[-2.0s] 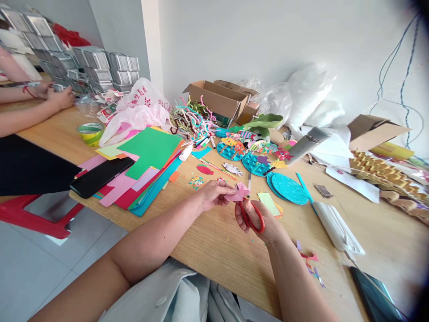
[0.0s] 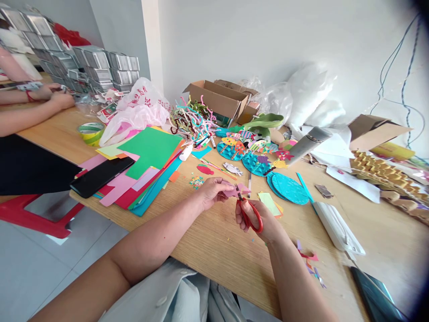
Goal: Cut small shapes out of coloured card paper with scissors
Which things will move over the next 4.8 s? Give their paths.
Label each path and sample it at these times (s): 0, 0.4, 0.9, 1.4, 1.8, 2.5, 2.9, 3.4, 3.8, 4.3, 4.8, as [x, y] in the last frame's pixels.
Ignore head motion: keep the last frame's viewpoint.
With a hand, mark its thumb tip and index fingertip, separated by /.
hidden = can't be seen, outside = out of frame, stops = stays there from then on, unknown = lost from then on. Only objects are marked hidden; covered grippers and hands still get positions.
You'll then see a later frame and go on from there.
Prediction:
left hand: [236, 188]/[231, 187] [236, 186]/[232, 186] [236, 185]/[235, 188] [238, 188]/[233, 187] [238, 189]/[233, 186] [238, 190]/[232, 188] [239, 191]/[237, 192] [237, 192]/[239, 193] [235, 191]/[236, 194] stops

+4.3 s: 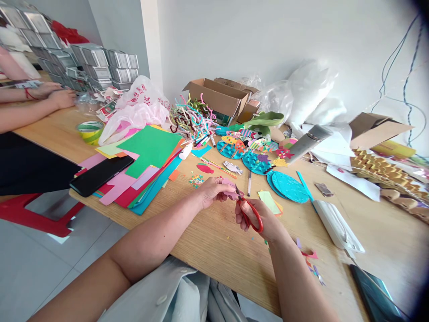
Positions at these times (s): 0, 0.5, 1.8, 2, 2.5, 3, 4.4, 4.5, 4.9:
small pink card piece: [229, 186] [229, 186] [230, 187] [230, 187] [231, 191] [233, 189] [238, 193] stops
left hand: [236, 190]/[237, 192] [236, 190]/[234, 192] [236, 191]/[236, 193] [236, 191]/[235, 193] [234, 186]/[232, 187] [236, 186]/[230, 183] [241, 189]/[235, 190] stops

